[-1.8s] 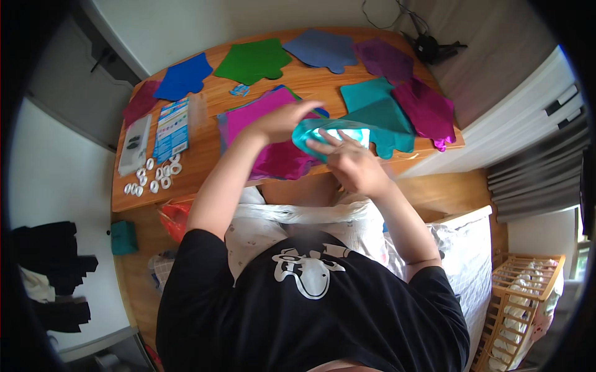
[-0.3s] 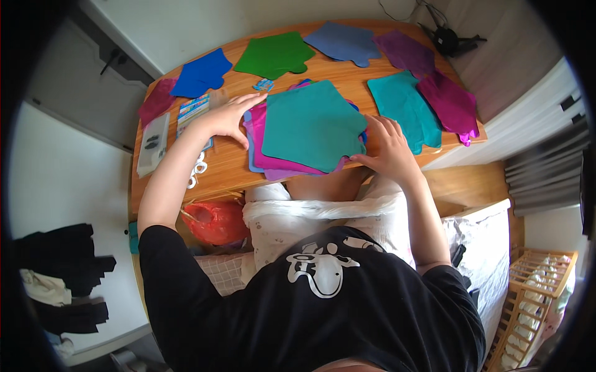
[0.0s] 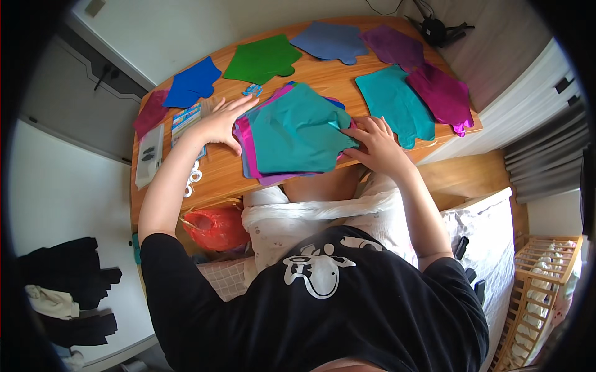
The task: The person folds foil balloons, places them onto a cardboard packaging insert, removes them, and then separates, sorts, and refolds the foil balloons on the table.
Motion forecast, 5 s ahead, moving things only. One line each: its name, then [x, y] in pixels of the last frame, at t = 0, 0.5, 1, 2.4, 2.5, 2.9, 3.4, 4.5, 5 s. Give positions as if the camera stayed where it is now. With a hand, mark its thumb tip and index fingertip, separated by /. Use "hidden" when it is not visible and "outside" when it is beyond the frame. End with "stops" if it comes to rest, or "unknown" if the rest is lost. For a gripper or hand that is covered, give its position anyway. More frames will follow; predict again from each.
left hand: [236, 154]/[257, 99] [242, 156]/[253, 113] [239, 150]/[244, 124] [238, 147]/[242, 134] [235, 147]/[241, 136] [237, 146]/[241, 134] [239, 147]/[244, 135] [238, 149]/[242, 142] [237, 149]/[242, 141]
right hand: [350, 153]/[347, 122] [345, 149]/[344, 113] [346, 143]/[340, 113] [350, 139]/[341, 112] stops

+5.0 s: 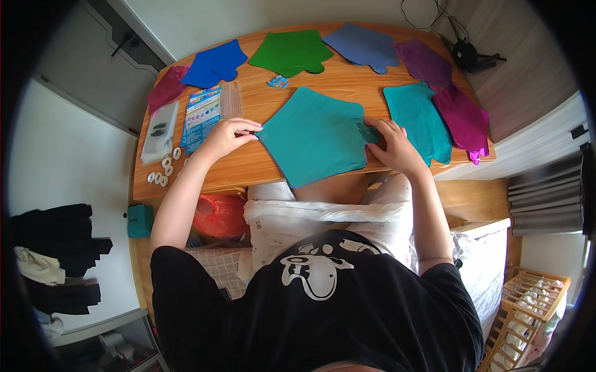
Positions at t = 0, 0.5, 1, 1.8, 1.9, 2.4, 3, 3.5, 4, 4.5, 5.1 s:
teal foil balloon: [313, 135] [313, 135] [312, 130] [312, 115] [311, 114] [309, 116] [311, 117] [319, 117] [305, 116] [302, 118] [299, 121]
left hand: [253, 136]/[259, 129] [253, 140]/[258, 125] [292, 184]/[297, 167] [295, 135]/[288, 131] [294, 137]/[284, 125] [326, 176]/[320, 147] [324, 184]/[320, 155] [330, 196]/[327, 156] [334, 194]/[326, 154] [335, 192]/[320, 153] [331, 191]/[316, 156]
right hand: [370, 146]/[366, 118] [373, 144]/[367, 117] [349, 148]/[339, 138] [343, 140]/[343, 137] [343, 140]/[342, 138] [342, 139]/[342, 138] [337, 153]/[335, 143] [357, 166]/[354, 156] [327, 100]/[324, 96] [305, 96]/[309, 87] [316, 100]/[309, 94]

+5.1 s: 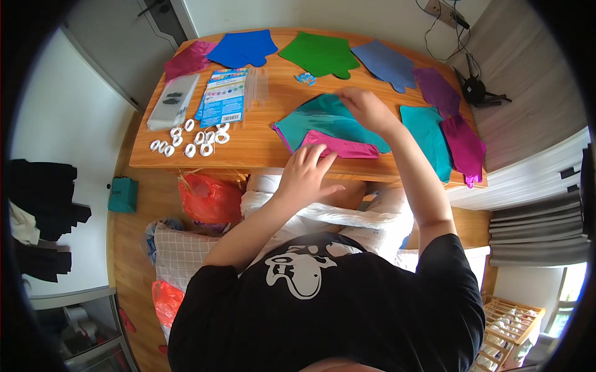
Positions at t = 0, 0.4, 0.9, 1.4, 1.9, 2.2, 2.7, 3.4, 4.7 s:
teal foil balloon: [324, 118] [293, 131] [292, 131] [292, 131] [287, 121] [283, 124] [383, 144] hidden [320, 226]
stack of multicolored foil balloons: [328, 130] [329, 134] [328, 135] [327, 136] [332, 136] [334, 135] [339, 135] [334, 139] [330, 184]
left hand: [341, 190]/[333, 154] [338, 189]/[327, 155] [328, 191]/[320, 157] [320, 182]/[315, 159] [321, 151]/[322, 131] [323, 146]/[323, 118] unknown
right hand: [343, 103]/[337, 96] [344, 153]/[335, 142] [343, 156]/[333, 146] [345, 158]/[334, 149] [344, 159]/[335, 150] [341, 159]/[336, 152] [329, 138]/[330, 123] [360, 134]/[364, 122] [349, 199]/[343, 183]

